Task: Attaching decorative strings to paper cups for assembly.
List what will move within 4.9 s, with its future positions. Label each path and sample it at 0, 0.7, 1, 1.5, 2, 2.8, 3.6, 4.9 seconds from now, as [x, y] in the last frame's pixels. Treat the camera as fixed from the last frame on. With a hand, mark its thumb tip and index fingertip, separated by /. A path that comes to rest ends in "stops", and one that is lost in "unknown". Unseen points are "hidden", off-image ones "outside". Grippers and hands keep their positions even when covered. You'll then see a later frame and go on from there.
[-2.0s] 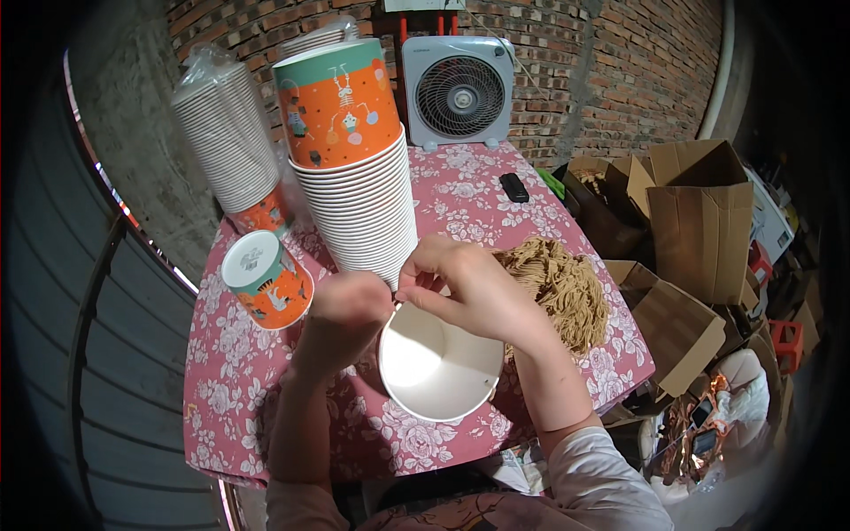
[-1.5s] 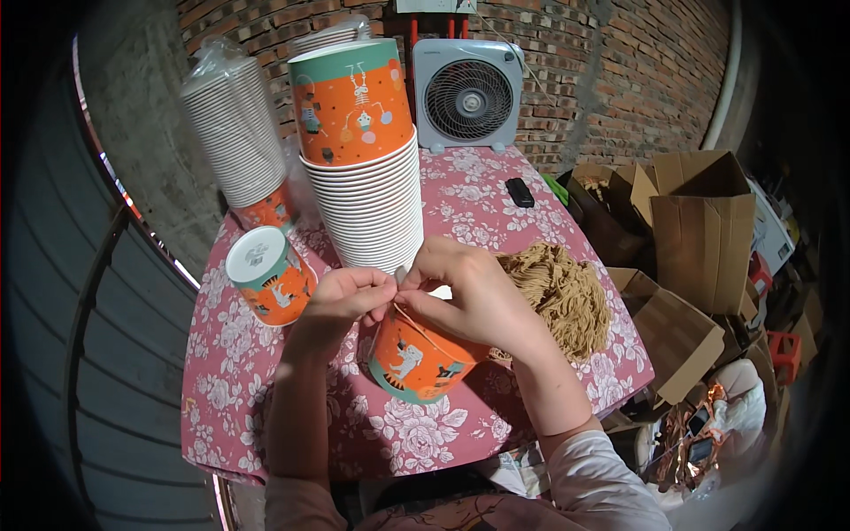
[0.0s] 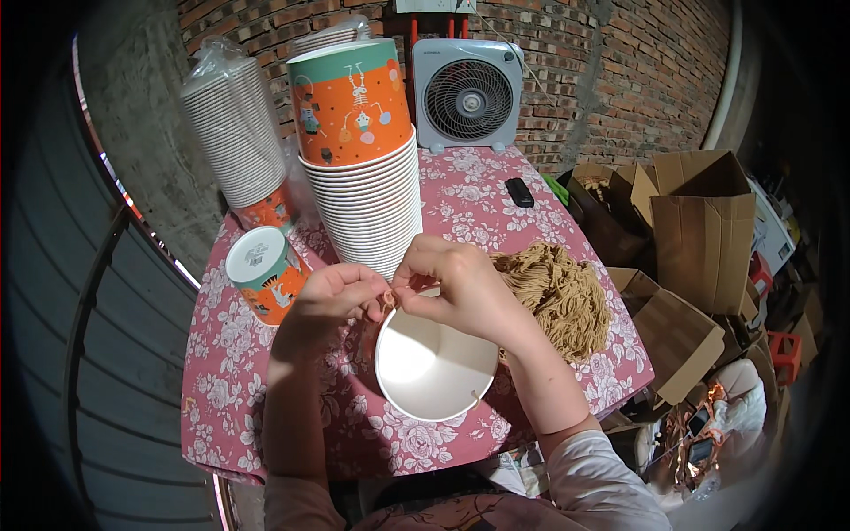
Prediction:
orange printed paper cup: [436, 356] [431, 361] [430, 360] [430, 361] [434, 359] [421, 360] [416, 361] [412, 362]
tan twine string: [389, 299] [391, 301] [390, 299] [389, 298] [393, 299] [383, 298] [388, 301] [368, 302]
left hand: [380, 286]/[387, 291] [383, 291]/[392, 295] [382, 289]/[389, 297] [373, 287]/[382, 295] [382, 292]/[385, 284] [367, 295]/[384, 289] [382, 304]/[382, 293] [357, 296]/[352, 286]

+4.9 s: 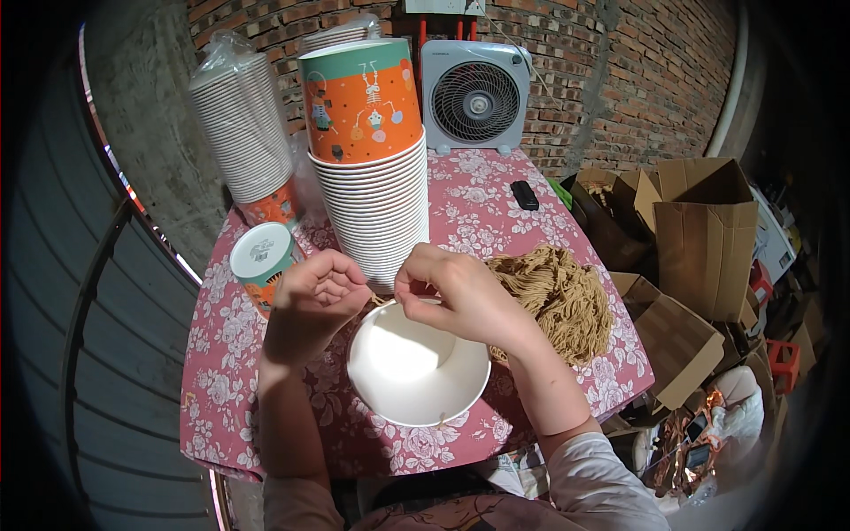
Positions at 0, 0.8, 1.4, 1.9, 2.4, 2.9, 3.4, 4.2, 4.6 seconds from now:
orange printed paper cup: [418, 361] [426, 360] [421, 341] [374, 368] [380, 368] [379, 366] [378, 314] [226, 221] [207, 253]
tan twine string: [376, 300] [375, 288] [355, 293] [336, 341] [332, 340] [327, 338] [360, 378] [276, 276] hidden
left hand: [364, 294]/[360, 283] [373, 272]/[364, 258] [360, 304]/[352, 259] [359, 288]/[368, 290] [347, 281]/[365, 276] [321, 276]/[342, 280] [327, 337]/[305, 318] [186, 291]/[178, 291] [174, 283]/[170, 282]
right hand: [407, 303]/[412, 291] [404, 299]/[414, 295] [427, 273]/[435, 266] [397, 305]/[402, 289] [401, 303]/[405, 293] [405, 313]/[412, 303] [419, 265]/[407, 243] [413, 256]/[424, 210] [446, 233]/[448, 208]

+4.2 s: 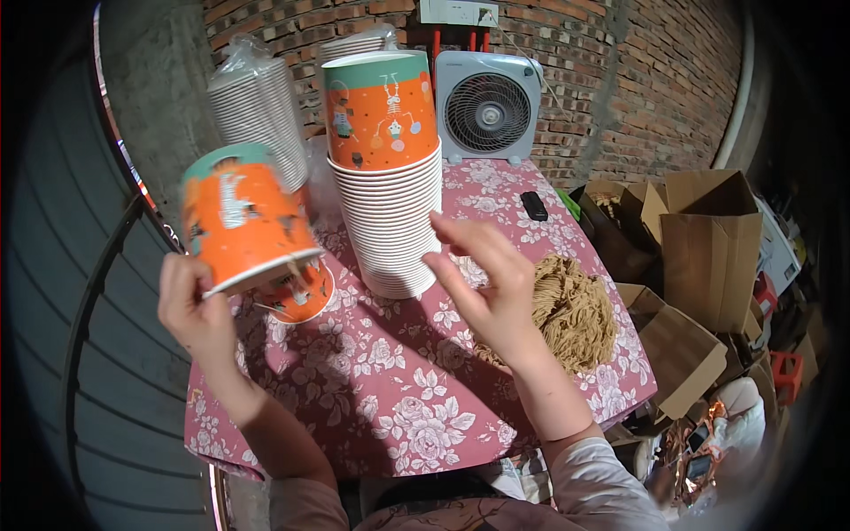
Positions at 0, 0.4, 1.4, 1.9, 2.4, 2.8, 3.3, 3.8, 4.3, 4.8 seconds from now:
orange printed paper cup: [248, 222] [223, 253] [288, 211] [260, 221] [271, 221] [281, 217] [282, 236] [294, 259] [285, 262] [285, 262]
orange printed paper cup: [380, 113] [380, 113] [380, 113] [380, 113] [380, 113] [380, 113] [380, 113] [380, 113] [378, 107] [296, 82]
left hand: [205, 287]/[197, 286] [189, 280]/[186, 278] [284, 264]/[263, 264] [265, 274]/[248, 282] [257, 243]/[217, 237] [288, 242]/[242, 245] [296, 272]/[256, 244] [281, 294]/[241, 272] [286, 279]/[253, 244] [261, 320]/[219, 218]
right hand: [429, 261]/[440, 219] [460, 240]/[463, 217] [468, 244]/[466, 236] [447, 257]/[448, 247] [446, 256]/[446, 247] [455, 252]/[455, 243] [453, 248]/[453, 241] [409, 166]/[455, 113] [350, 83]/[417, 47] [458, 13]/[426, 11]

